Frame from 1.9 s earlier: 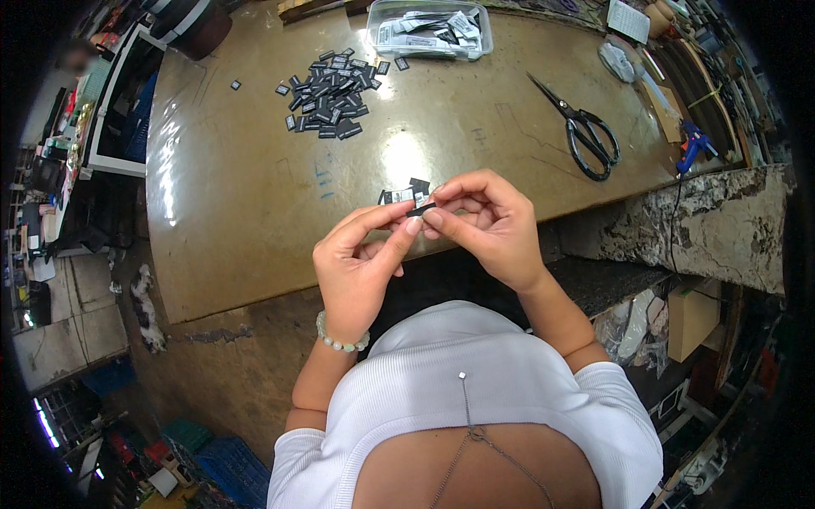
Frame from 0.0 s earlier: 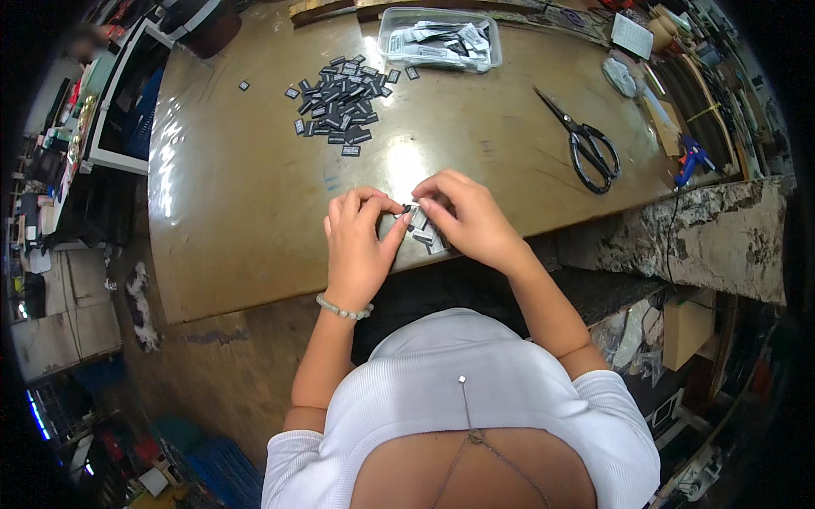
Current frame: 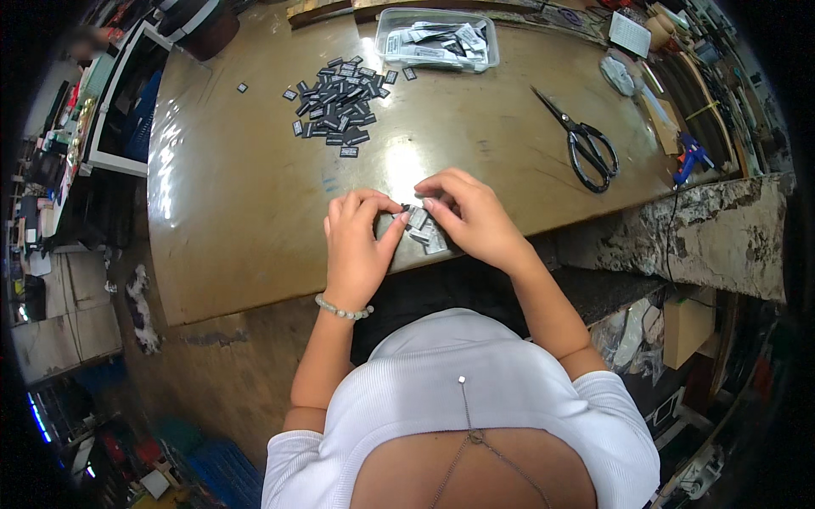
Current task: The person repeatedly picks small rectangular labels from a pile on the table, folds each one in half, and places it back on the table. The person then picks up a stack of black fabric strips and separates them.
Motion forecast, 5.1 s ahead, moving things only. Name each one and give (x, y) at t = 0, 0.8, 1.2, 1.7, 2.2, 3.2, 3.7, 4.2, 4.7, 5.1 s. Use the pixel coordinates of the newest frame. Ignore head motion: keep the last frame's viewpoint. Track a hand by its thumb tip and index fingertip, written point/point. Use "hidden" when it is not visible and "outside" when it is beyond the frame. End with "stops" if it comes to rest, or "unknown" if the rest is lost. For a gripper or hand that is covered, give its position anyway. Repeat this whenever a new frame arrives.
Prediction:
small black-and-white fabric label: hidden hidden (432, 199) (420, 217) (435, 233) (430, 235) (422, 223) (427, 222) (425, 218) (425, 214)
small black-and-white fabric label: hidden (395, 206) (324, 206) hidden hidden hidden hidden hidden hidden hidden
small black-and-white fabric label: hidden (374, 201) (314, 205) (372, 241) (374, 251) (376, 252) (371, 237) (377, 250) stops
left hand: (402, 218)/(391, 202) (379, 205)/(370, 181) (313, 204)/(310, 181) (412, 222)/(405, 213) (426, 235)/(421, 213) (414, 225)/(408, 216) (412, 218)/(411, 217) (423, 235)/(416, 216) (418, 231)/(412, 214) (415, 225)/(411, 214)
right hand: (426, 210)/(425, 195) (423, 198)/(419, 181) (442, 204)/(433, 188) (435, 225)/(426, 200) (452, 234)/(443, 217) (440, 225)/(430, 213) (436, 236)/(435, 224) (442, 232)/(444, 219) (441, 229)/(452, 218) (439, 224)/(445, 213)

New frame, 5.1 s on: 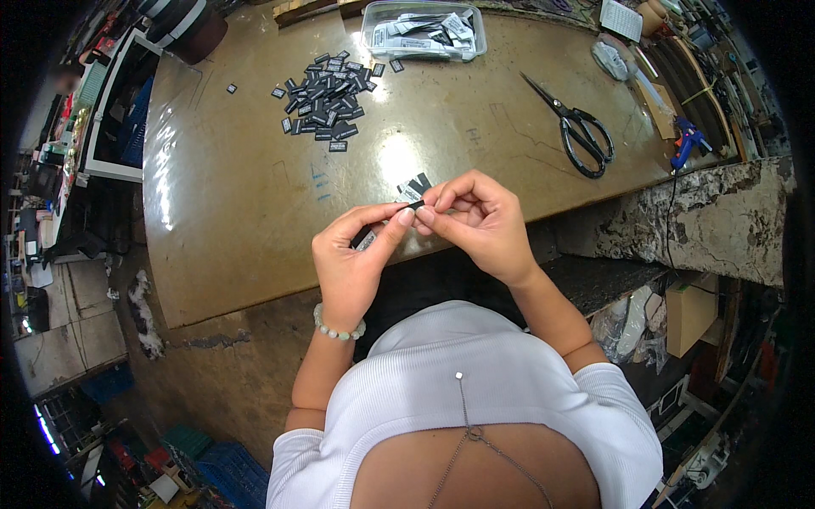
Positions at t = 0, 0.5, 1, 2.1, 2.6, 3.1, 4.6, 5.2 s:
small black-and-white fabric label: (414, 205) (408, 205) (393, 213) hidden hidden hidden hidden hidden
small black-and-white fabric label: hidden hidden hidden (364, 200) (386, 182) (413, 209) (420, 214) (428, 197)
small black-and-white fabric label: (363, 238) (364, 236) (366, 244) (364, 213) (359, 219) (350, 224) (369, 226) (377, 229)
left hand: (405, 217)/(400, 205) (402, 215)/(393, 209) (396, 223)/(390, 218) (333, 187)/(332, 145) (382, 203)/(379, 194) (401, 207)/(393, 193) (405, 207)/(406, 207) (423, 219)/(415, 193)
right hand: (428, 213)/(434, 203) (416, 214)/(411, 212) (399, 212)/(397, 204) (377, 205)/(375, 206) (407, 189)/(399, 179) (425, 215)/(410, 201) (435, 225)/(428, 205) (442, 210)/(444, 195)

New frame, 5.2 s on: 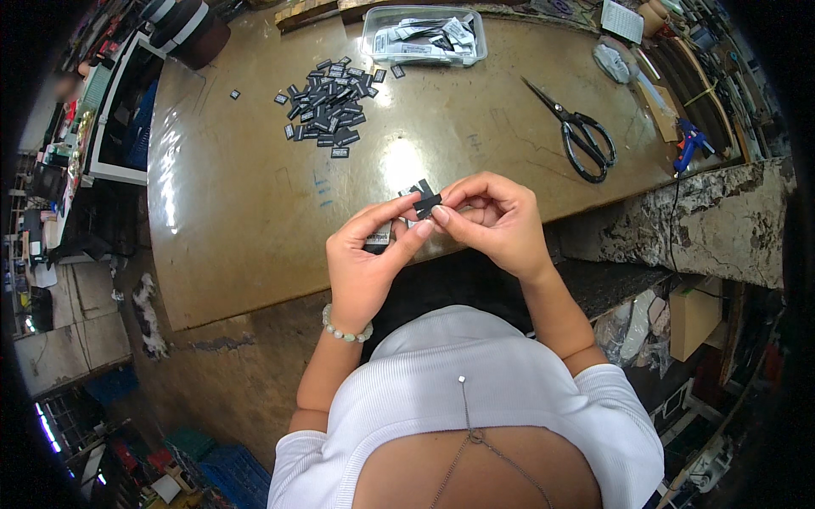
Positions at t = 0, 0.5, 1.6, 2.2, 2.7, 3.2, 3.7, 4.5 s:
small black-and-white fabric label: (428, 204) (427, 202) (425, 202) (423, 202) (417, 207) (414, 205) (400, 214) hidden
small black-and-white fabric label: (378, 235) (377, 233) (377, 233) (375, 233) (370, 238) (373, 238) (367, 243) (409, 206)
left hand: (424, 225)/(416, 200) (419, 217)/(413, 200) (417, 214)/(411, 206) (413, 214)/(409, 207) (407, 218)/(402, 210) (406, 221)/(402, 215) (388, 223)/(396, 211) (423, 237)/(403, 188)
right hand: (442, 217)/(444, 202) (442, 212)/(450, 197) (440, 213)/(444, 200) (437, 207)/(436, 190) (427, 218)/(418, 216) (427, 214)/(423, 210) (411, 207)/(409, 197) (410, 208)/(410, 201)

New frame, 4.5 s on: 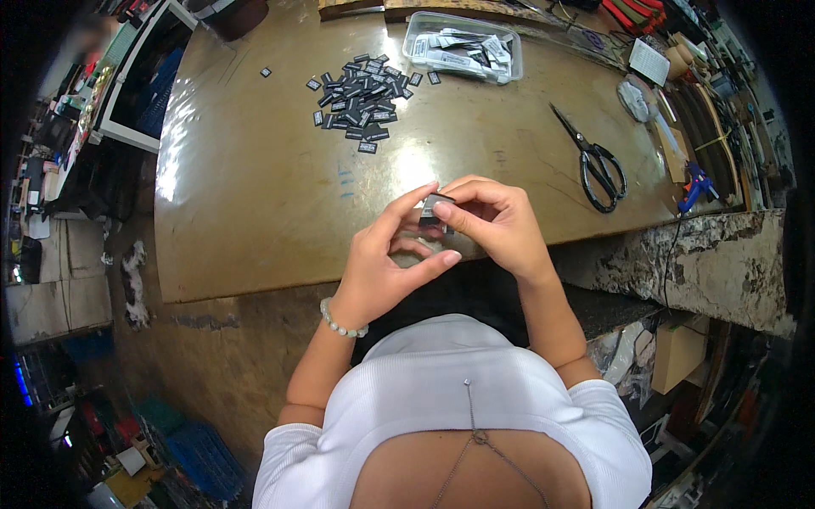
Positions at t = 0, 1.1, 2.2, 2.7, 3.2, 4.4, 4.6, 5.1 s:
small black-and-white fabric label: (434, 210) (436, 241) (419, 221) (417, 232) (431, 238) (433, 224) (436, 217) (435, 217)
left hand: (443, 242)/(431, 191) (423, 252)/(416, 227) (425, 226)/(415, 220) (417, 242)/(407, 232) (422, 247)/(415, 221) (418, 218)/(417, 220) (427, 231)/(424, 213) (423, 227)/(420, 210)
right hand: (437, 211)/(435, 205) (447, 254)/(441, 224) (426, 246)/(417, 231) (436, 240)/(424, 220) (447, 240)/(439, 219) (448, 236)/(445, 224) (451, 232)/(452, 224) (447, 230)/(451, 219)

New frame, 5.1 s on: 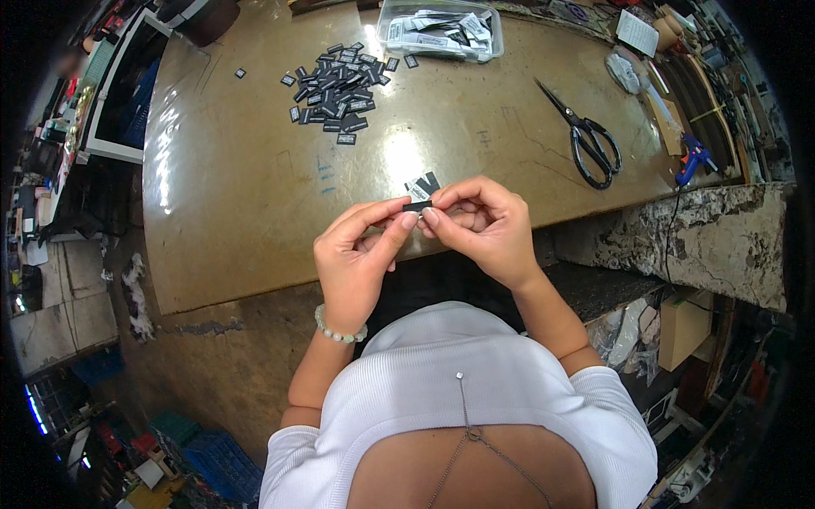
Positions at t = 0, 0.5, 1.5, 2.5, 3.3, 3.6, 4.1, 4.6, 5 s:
small black-and-white fabric label: (418, 206) (416, 205) (420, 234) (312, 152) stops
small black-and-white fabric label: hidden hidden hidden hidden (429, 206) (422, 210) (430, 230) (434, 245) (435, 246)
small stack of unfolded labels: (422, 187) (422, 187) (422, 187) (414, 211) (374, 216) (386, 221) (405, 242) (403, 267) (389, 241)
left hand: (407, 217)/(403, 200) (406, 215)/(401, 203) (410, 224)/(405, 222) (411, 203)/(406, 189) (343, 194)/(365, 200) (409, 214)/(409, 203) (423, 238)/(417, 212) (428, 253)/(422, 230) (427, 254)/(420, 236)
right hand: (432, 218)/(437, 206) (430, 218)/(436, 203) (437, 231)/(425, 227) (431, 221)/(439, 190) (438, 208)/(437, 193) (434, 217)/(426, 201) (451, 226)/(440, 212) (444, 256)/(442, 230) (444, 254)/(444, 232)

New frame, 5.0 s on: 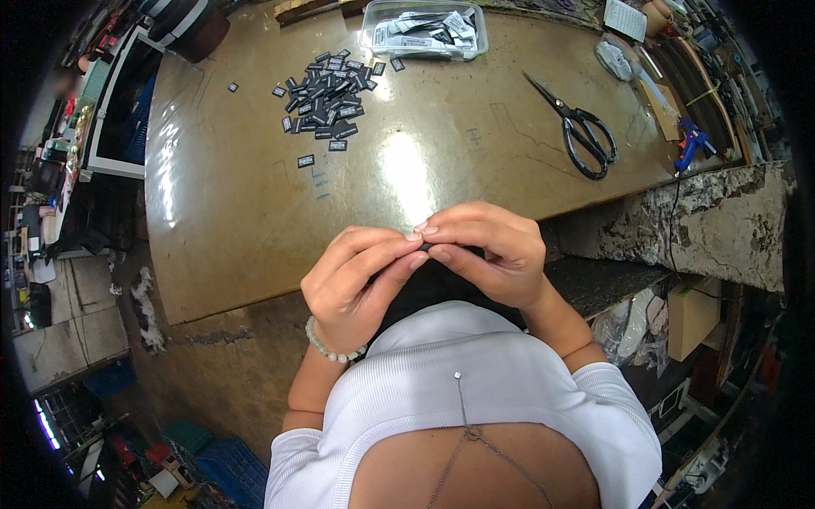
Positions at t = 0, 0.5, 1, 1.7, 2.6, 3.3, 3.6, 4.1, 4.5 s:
small black-and-white fabric label: (424, 246) (413, 224) (420, 211) (422, 206) (418, 213) (379, 191) hidden hidden hidden
small stack of unfolded labels: (370, 246) (368, 227) (376, 237) (379, 238) (376, 235) (355, 219) (328, 213) (364, 199) (388, 196)
left hand: (417, 255)/(408, 237) (402, 214)/(402, 218) (414, 223)/(408, 205) (413, 221)/(410, 202) (410, 221)/(407, 216) (376, 219)/(369, 192) (348, 218)/(297, 163) (359, 205)/(361, 201) (281, 194)/(303, 187)
right hand: (433, 253)/(431, 231) (427, 223)/(416, 207) (436, 220)/(435, 205) (437, 215)/(457, 205) (431, 219)/(423, 216) (392, 188)/(393, 185) (338, 144)/(342, 131) (383, 204)/(383, 204) (399, 200)/(397, 203)

